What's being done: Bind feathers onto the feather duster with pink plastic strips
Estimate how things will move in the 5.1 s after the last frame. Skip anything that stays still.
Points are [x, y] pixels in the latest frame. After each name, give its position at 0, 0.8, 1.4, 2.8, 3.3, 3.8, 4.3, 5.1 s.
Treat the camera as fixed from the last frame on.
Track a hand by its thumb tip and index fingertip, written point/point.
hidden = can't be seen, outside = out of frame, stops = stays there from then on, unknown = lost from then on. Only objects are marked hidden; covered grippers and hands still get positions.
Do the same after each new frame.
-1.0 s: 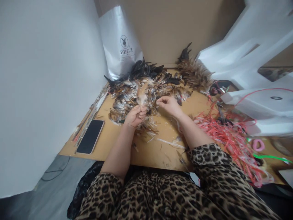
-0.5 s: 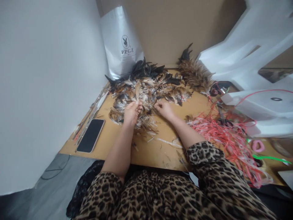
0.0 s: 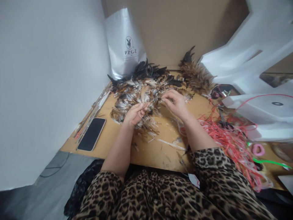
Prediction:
small bunch of brown feathers: [144, 97] [145, 94] [152, 98] [138, 93] [136, 92] [138, 92] [151, 102] [151, 103]
left hand: [144, 105]/[144, 104] [146, 105]/[146, 106] [150, 107]/[150, 108] [140, 100]/[139, 102] [139, 100]/[138, 102] [141, 101]/[140, 102] [151, 108]/[151, 109] [150, 109]/[150, 108]
right hand: [164, 99]/[162, 101] [158, 100]/[159, 103] [154, 103]/[155, 105] [157, 106]/[156, 107] [152, 123]/[151, 123] [148, 111]/[149, 112] [157, 101]/[159, 100] [158, 100]/[160, 100]

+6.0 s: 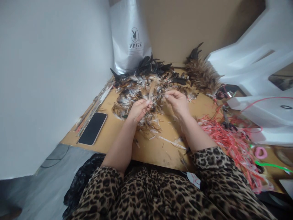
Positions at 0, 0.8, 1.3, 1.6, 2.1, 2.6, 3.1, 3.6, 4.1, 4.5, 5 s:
small bunch of brown feathers: [152, 92] [155, 97] [152, 96] [153, 97] [153, 99] [152, 95] [155, 95] [156, 97] [147, 90] [145, 92] [132, 87]
left hand: [151, 101]/[149, 103] [155, 105]/[154, 106] [153, 104]/[152, 105] [153, 105]/[153, 106] [155, 107]/[155, 108] [154, 103]/[152, 106] [157, 106]/[157, 109] [157, 107]/[156, 109] [150, 100]/[149, 103] [150, 101]/[148, 102] [139, 96]/[138, 96]
right hand: [165, 96]/[166, 95] [157, 101]/[159, 103] [158, 102]/[156, 102] [158, 104]/[155, 103] [156, 106]/[155, 106] [161, 98]/[162, 99] [155, 102]/[158, 104] [156, 102]/[157, 105] [156, 118]/[159, 118] [157, 113]/[158, 113] [141, 143]/[135, 140]

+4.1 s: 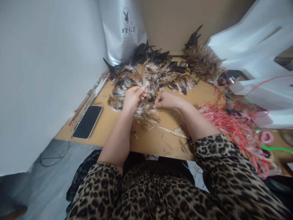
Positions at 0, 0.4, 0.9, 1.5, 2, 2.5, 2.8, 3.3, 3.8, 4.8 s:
small bunch of brown feathers: [142, 75] [140, 78] [125, 72] [124, 74] [134, 76] [141, 77] [144, 79] [159, 88] [157, 88] [160, 91]
single brown feather: hidden hidden hidden hidden hidden [160, 106] [163, 100] [163, 93] [163, 94] hidden
left hand: [146, 86]/[145, 90] [146, 88]/[145, 89] [134, 82]/[133, 82] [132, 84]/[130, 84] [139, 88]/[138, 88] [144, 89]/[143, 90] [149, 91]/[148, 92] [159, 98]/[159, 98] [160, 98]/[160, 98] [164, 102]/[163, 104]
right hand: [154, 107]/[157, 107] [155, 101]/[156, 102] [139, 133]/[132, 130] [154, 94]/[152, 90] [155, 99]/[156, 100] [163, 113]/[165, 113] [166, 103]/[167, 105] [163, 94]/[164, 97] [165, 93]/[163, 93] [163, 97]/[165, 99]

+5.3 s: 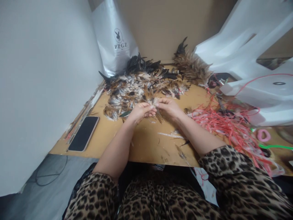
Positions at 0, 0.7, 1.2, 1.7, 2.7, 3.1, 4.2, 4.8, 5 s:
small bunch of brown feathers: [151, 98] [151, 97] [152, 97] [145, 91] [144, 92] [154, 99] [151, 95] stops
left hand: [155, 107]/[155, 109] [155, 105]/[155, 107] [157, 106]/[155, 109] [148, 99]/[148, 103] [148, 101]/[146, 102] [154, 108]/[152, 109] [153, 104]/[153, 105] [155, 106]/[155, 108] [155, 105]/[154, 108]
right hand: [155, 104]/[156, 104] [153, 106]/[157, 104] [155, 104]/[158, 104] [157, 112]/[159, 114] [161, 105]/[163, 106] [164, 109]/[165, 109] [156, 100]/[159, 103] stops

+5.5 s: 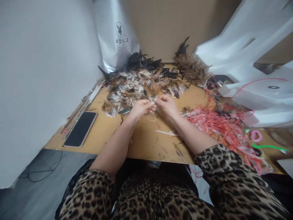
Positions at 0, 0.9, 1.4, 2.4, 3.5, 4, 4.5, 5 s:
small bunch of brown feathers: [153, 92] [143, 88] [150, 93] [154, 93] [154, 92] [152, 94] [154, 94] [141, 86]
single tan feather: hidden [159, 104] [163, 93] [159, 94] hidden hidden hidden hidden
left hand: [156, 103]/[155, 105] [147, 96]/[146, 99] [153, 102]/[152, 102] [154, 102]/[153, 101] [157, 101]/[152, 99] [157, 104]/[155, 105] [158, 106]/[156, 107] [144, 95]/[143, 96]
right hand: [153, 99]/[158, 101] [159, 108]/[161, 108] [161, 95]/[163, 97] [158, 96]/[160, 98] [155, 99]/[158, 101] [155, 100]/[157, 102] [155, 102]/[157, 103] [150, 101]/[152, 97]

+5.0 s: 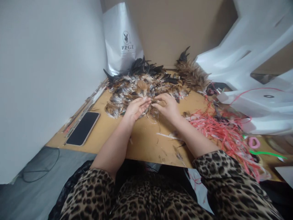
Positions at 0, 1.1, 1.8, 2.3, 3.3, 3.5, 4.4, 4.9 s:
small bunch of brown feathers: [144, 90] [137, 88] [142, 92] [143, 93] [144, 90] [146, 91] stops
left hand: [147, 98]/[145, 99] [140, 96]/[140, 96] [141, 97]/[141, 97] [145, 101]/[147, 99] [148, 99]/[146, 100] [148, 100]/[147, 101] [149, 100]/[148, 103] [150, 101]/[149, 102]
right hand: [152, 104]/[154, 101] [151, 105]/[151, 105] [154, 97]/[152, 98] [153, 99]/[151, 99] [150, 95]/[153, 97] [150, 94]/[153, 97] [150, 97]/[153, 98] [148, 97]/[151, 100]

